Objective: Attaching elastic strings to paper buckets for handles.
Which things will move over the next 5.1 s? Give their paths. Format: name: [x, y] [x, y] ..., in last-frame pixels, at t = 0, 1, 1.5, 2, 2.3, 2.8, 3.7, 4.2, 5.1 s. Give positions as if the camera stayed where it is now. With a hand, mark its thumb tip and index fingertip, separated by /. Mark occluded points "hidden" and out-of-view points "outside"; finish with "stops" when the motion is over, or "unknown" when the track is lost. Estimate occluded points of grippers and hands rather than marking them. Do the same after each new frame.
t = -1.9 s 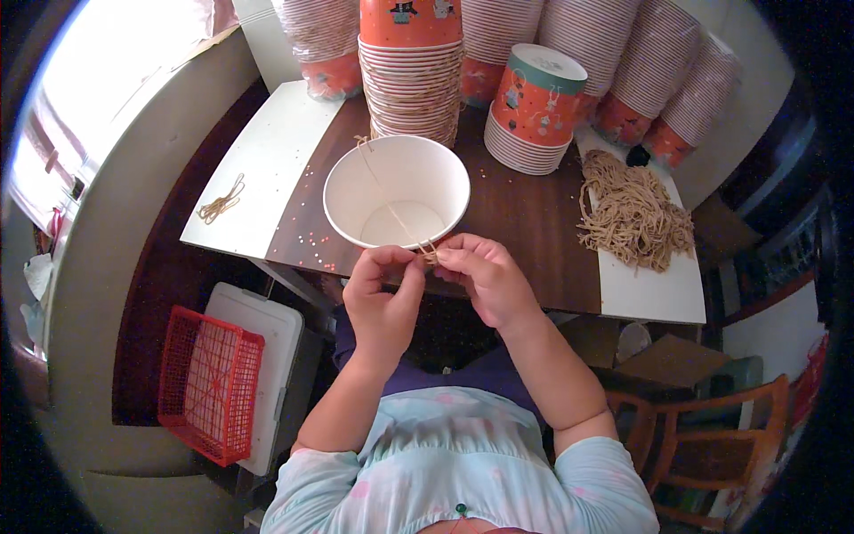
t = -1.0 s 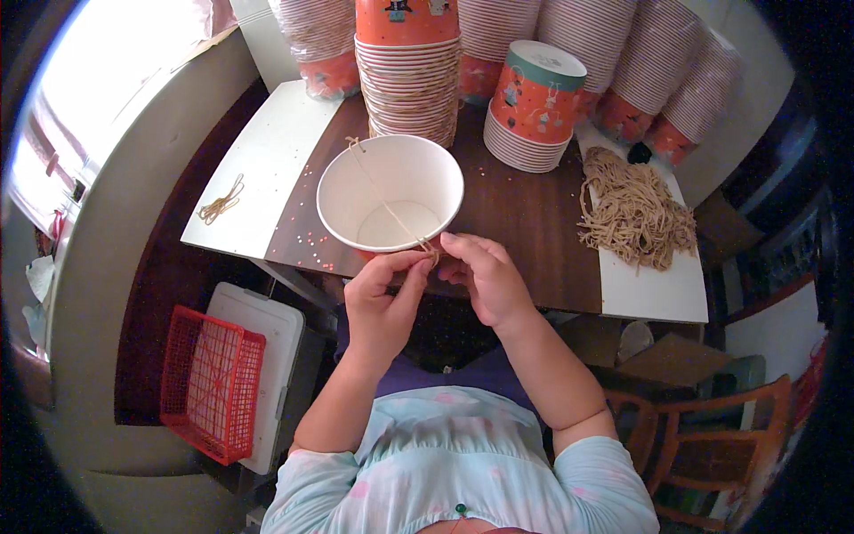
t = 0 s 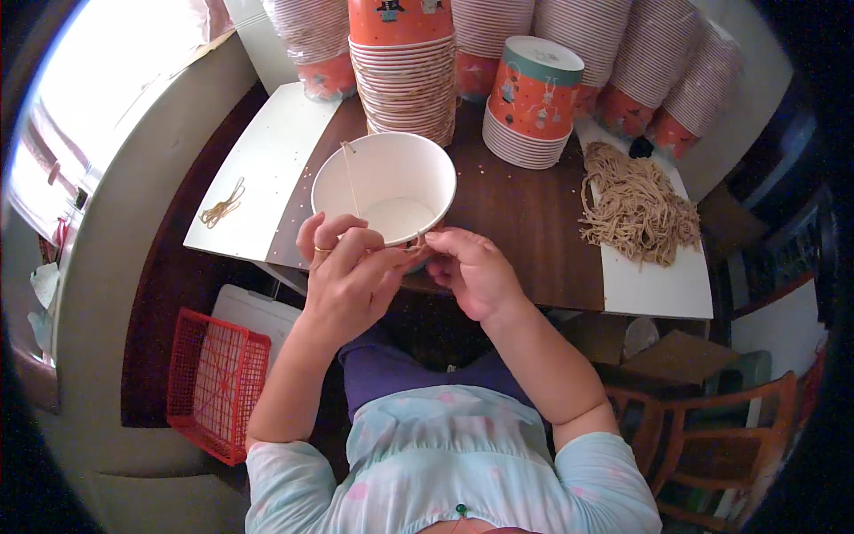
tan elastic string: [358, 207] [346, 208] [405, 245] [343, 203] [343, 200] [341, 203] [347, 208] [347, 215] [346, 238]
left hand: [394, 266]/[402, 255] [395, 258]/[388, 250] [400, 253]/[407, 231] [397, 256]/[399, 244] [399, 256]/[402, 246] [393, 253]/[396, 245] [390, 262]/[395, 249] [394, 262]/[393, 254] [382, 277]/[381, 266]
right hand: [433, 233]/[419, 239] [428, 252]/[434, 235] [424, 252]/[430, 245] [426, 252]/[432, 246] [424, 254]/[429, 248] [425, 256]/[431, 249] [417, 258]/[418, 248] unknown

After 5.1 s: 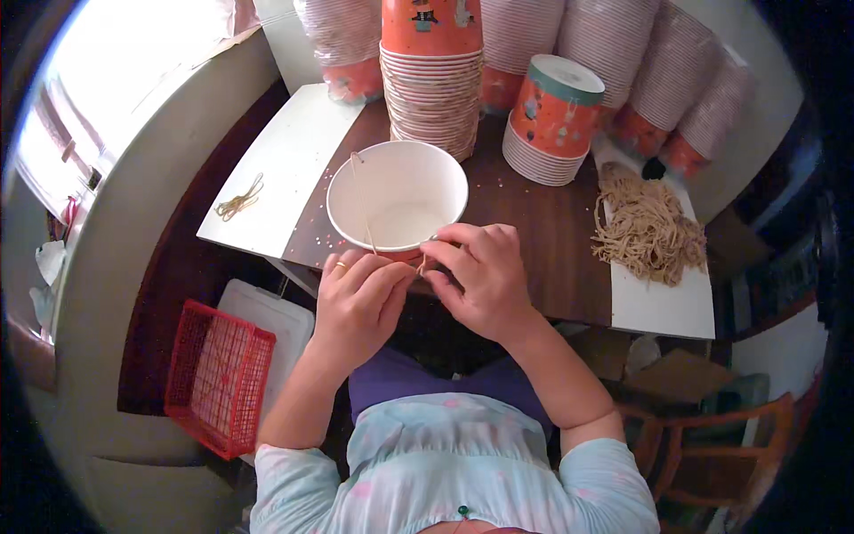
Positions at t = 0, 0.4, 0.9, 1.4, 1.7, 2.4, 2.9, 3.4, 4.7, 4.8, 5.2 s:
orange paper bucket: [396, 202] [395, 210] [401, 207] [424, 204] [360, 130] outside [432, 9] stops
tan elastic string: [371, 240] [374, 237] [381, 236] [379, 273] [437, 200] hidden hidden hidden hidden hidden hidden
orange paper bucket: [556, 107] [556, 107] [556, 107] [556, 107] [556, 107] [556, 107] [548, 101] [550, 109] [496, 214] [495, 214] [521, 198]
left hand: [403, 281]/[404, 270] [406, 296]/[406, 289] [392, 289]/[393, 293] [312, 260]/[313, 243] [308, 188]/[296, 141] outside [442, 73]/[395, 33] [560, 169]/[496, 117] [429, 200]/[443, 180] [435, 191]/[441, 173] [421, 172]/[416, 148]
right hand: [433, 271]/[432, 255] [441, 263]/[443, 256] [438, 259]/[445, 233] [451, 154]/[448, 139] [479, 158]/[447, 86] outside [533, 75]/[553, 61] [558, 94]/[570, 81] [615, 237]/[618, 232] [615, 233]/[616, 230] [624, 209]/[625, 208]

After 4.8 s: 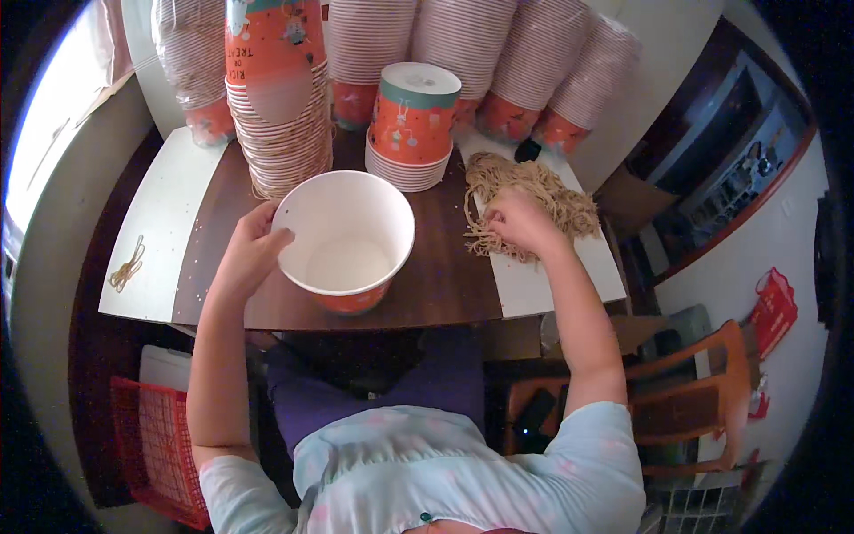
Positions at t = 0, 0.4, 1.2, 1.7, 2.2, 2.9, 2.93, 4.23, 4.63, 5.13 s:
tan elastic string: hidden [494, 204] [536, 129] [534, 141] [542, 131] [517, 246] [513, 256] [378, 374] [387, 376] [379, 383]
left hand: [290, 227]/[296, 206] [267, 215]/[261, 190] [297, 210]/[293, 180] [408, 135]/[404, 118] [527, 172]/[517, 173] [532, 214]/[521, 215] [538, 216]/[526, 226] [364, 360]/[391, 381] [369, 374]/[382, 385] [373, 384]/[377, 391]
right hand: [492, 224]/[492, 220] [498, 197]/[500, 195] [546, 110]/[549, 115] [539, 112]/[540, 117] [576, 51]/[573, 57] [551, 168]/[550, 177] [534, 190]/[535, 197] [392, 374]/[391, 365] [400, 373]/[400, 367] [384, 392]/[378, 376]

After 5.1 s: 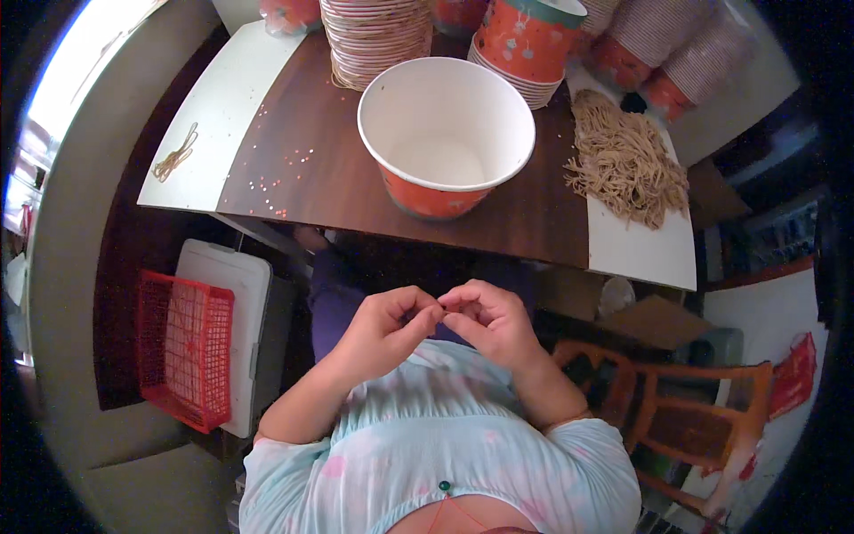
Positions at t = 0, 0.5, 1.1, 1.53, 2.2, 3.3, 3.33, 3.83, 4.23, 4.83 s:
tan elastic string: [442, 311] [451, 324] [502, 183] [509, 180] [513, 184] [508, 205] [509, 205] [513, 196] [508, 216] [484, 218]
left hand: [436, 312]/[438, 320] [441, 329]/[443, 327] [345, 90]/[350, 79] [374, 96]/[381, 88] [376, 100]/[384, 89] [365, 138]/[372, 129] [364, 139]/[371, 129] [353, 131]/[356, 124] [380, 118]/[389, 127] [388, 136]/[390, 121]
right hand: [445, 322]/[442, 303] [463, 325]/[465, 319] [414, 93]/[421, 103] [404, 98]/[409, 104] [397, 97]/[404, 106] [389, 129]/[395, 139] [389, 129]/[395, 138] [395, 114]/[401, 118] [411, 119]/[413, 112] [412, 137]/[411, 134]

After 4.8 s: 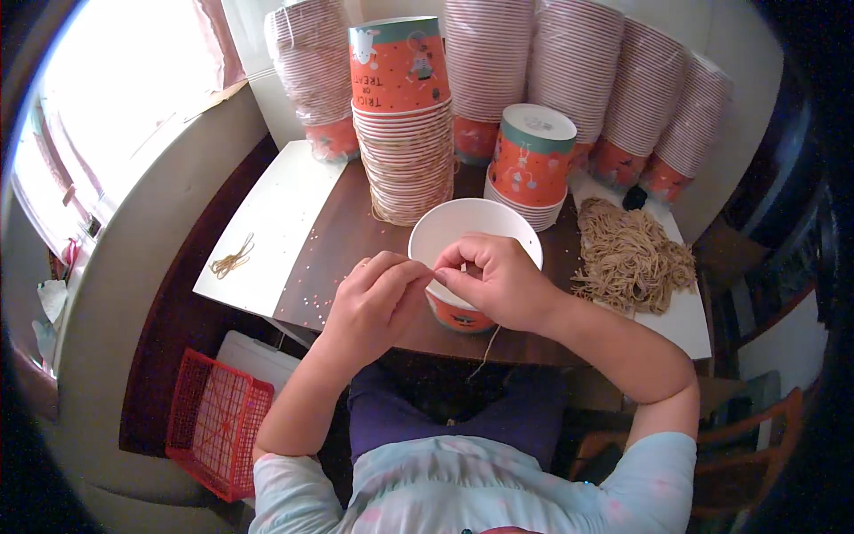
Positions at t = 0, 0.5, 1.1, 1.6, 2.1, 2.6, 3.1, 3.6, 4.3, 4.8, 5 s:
orange paper bucket: [472, 263] [472, 263] [472, 263] [474, 260] [476, 259] [477, 260] [480, 247] [475, 251] [478, 252] [480, 257] [473, 259]
tan elastic string: [494, 336] [487, 346] [502, 304] [492, 302] [494, 303] [495, 301] [435, 283] [470, 316] [472, 323] [473, 317] [462, 315]
left hand: [421, 278]/[423, 268] [417, 271]/[418, 283] [390, 268]/[391, 269] [399, 274]/[400, 263] [403, 273]/[402, 262] [407, 274]/[402, 268] [402, 301]/[410, 307] [455, 338]/[456, 342] [467, 341]/[476, 296] [465, 338]/[469, 315] [453, 324]/[454, 317]
right hand: [440, 278]/[439, 275] [439, 287]/[437, 277] [438, 263]/[438, 261] [425, 264]/[427, 267] [424, 264]/[424, 267] [422, 266]/[422, 265] [471, 288]/[469, 255] [464, 342]/[465, 334] [472, 338]/[477, 333] [479, 333]/[480, 334] [477, 323]/[481, 317]

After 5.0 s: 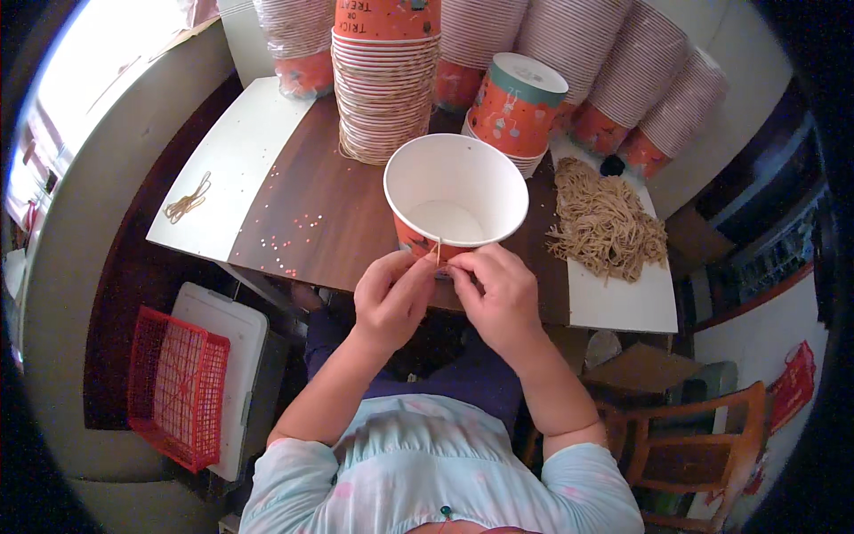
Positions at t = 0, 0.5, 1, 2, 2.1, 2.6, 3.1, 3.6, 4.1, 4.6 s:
orange paper bucket: [454, 199] [417, 188] [401, 186] [401, 184] [400, 184] [401, 184] [396, 187] [378, 185] [386, 192] [440, 212]
tan elastic string: [438, 260] [407, 258] [406, 251] [408, 244] [408, 243] [408, 245] [404, 246] [392, 252] [425, 284] [410, 289]
left hand: [426, 270]/[429, 261] [405, 258]/[409, 260] [397, 257]/[404, 258] [399, 266]/[396, 254] [396, 264]/[394, 253] [390, 255]/[387, 251] [391, 254]/[389, 249] [383, 278]/[389, 273] [417, 334]/[419, 334] [331, 343]/[341, 347]
right hand: [453, 270]/[458, 263] [420, 255]/[412, 245] [422, 250]/[404, 247] [418, 245]/[406, 244] [420, 243]/[408, 244] [421, 244]/[419, 245] [431, 245]/[445, 241] [425, 255]/[429, 224] [420, 235]/[417, 226] [512, 230]/[507, 223]

